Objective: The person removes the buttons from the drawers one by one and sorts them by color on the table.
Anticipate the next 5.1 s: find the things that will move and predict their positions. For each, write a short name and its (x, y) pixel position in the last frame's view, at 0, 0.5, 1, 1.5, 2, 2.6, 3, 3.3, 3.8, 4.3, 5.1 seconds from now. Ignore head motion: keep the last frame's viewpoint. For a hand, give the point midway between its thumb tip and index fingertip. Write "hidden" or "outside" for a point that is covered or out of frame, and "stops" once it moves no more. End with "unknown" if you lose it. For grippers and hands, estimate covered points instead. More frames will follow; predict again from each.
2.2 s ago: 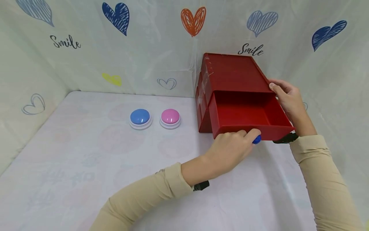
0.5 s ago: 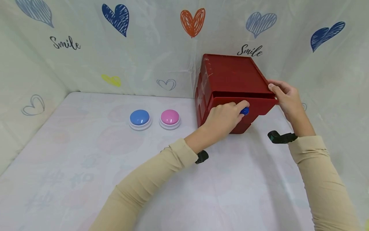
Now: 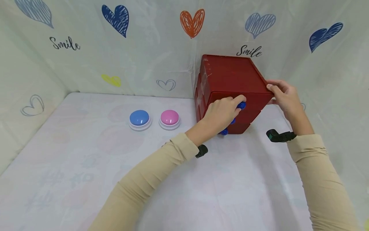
red drawer with blue knob: (238, 118) (238, 118) (238, 118) (238, 118) (235, 117) (236, 118) (236, 118) (236, 118) (236, 118) (235, 122) (235, 127)
left hand: (243, 106) (242, 105) (242, 105) (229, 119) (234, 120) (234, 119) (235, 120) (235, 121) (235, 123) (236, 130) (238, 138)
right hand: (267, 82) (265, 77) (262, 74) stops

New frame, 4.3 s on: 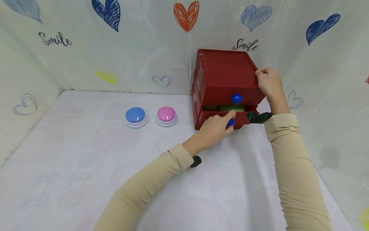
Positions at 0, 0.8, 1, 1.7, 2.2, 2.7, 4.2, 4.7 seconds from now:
red drawer with blue knob: (231, 117) (232, 122) (232, 125) (233, 129) (234, 132) stops
blue button with white base: hidden (215, 116) (215, 116) (215, 116) (215, 116) (215, 116) (215, 116) (218, 125)
left hand: (232, 125) (235, 133) (235, 136) (239, 148) (240, 154) (242, 161) (228, 127) (220, 125)

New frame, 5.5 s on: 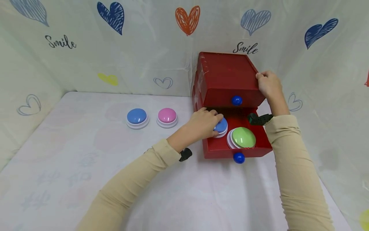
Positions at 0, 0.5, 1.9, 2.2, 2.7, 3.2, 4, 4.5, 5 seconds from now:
blue button with white base: (217, 126) (217, 126) (224, 124) (221, 122) (189, 119) (154, 116) (133, 136) (133, 139) (134, 140)
left hand: (220, 126) (221, 128) (227, 129) (224, 129) (190, 124) (154, 121) (132, 138) (133, 141) (134, 142)

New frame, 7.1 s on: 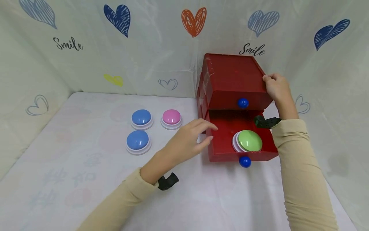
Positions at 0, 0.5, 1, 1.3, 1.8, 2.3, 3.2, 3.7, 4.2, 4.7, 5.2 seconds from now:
green button with white base: (248, 141) (248, 141) (248, 141) (249, 141) (249, 141) (250, 141) (248, 140) (242, 136) (228, 125) (207, 119) (187, 113)
left hand: (214, 135) (237, 140) (244, 142) (247, 145) (250, 148) (252, 149) (250, 146) (245, 141) (229, 130) (210, 122) (187, 117)

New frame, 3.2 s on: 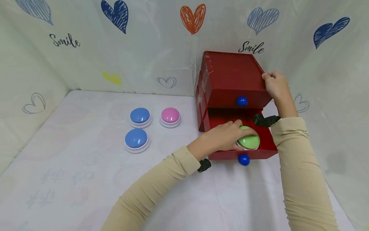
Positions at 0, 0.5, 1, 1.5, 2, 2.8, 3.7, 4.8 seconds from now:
green button with white base: (247, 139) (241, 134) (227, 122) (206, 116) (186, 111) (148, 105) (120, 109) (110, 117)
left hand: (249, 145) (244, 139) (228, 128) (209, 120) (186, 115) (148, 107) (119, 109) (109, 115)

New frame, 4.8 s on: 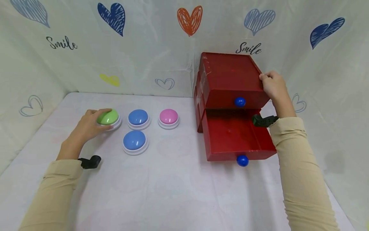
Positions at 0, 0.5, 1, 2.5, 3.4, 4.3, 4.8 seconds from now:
left hand: (107, 118) (106, 119) (105, 119) (203, 154) (237, 168) (245, 166) (245, 161)

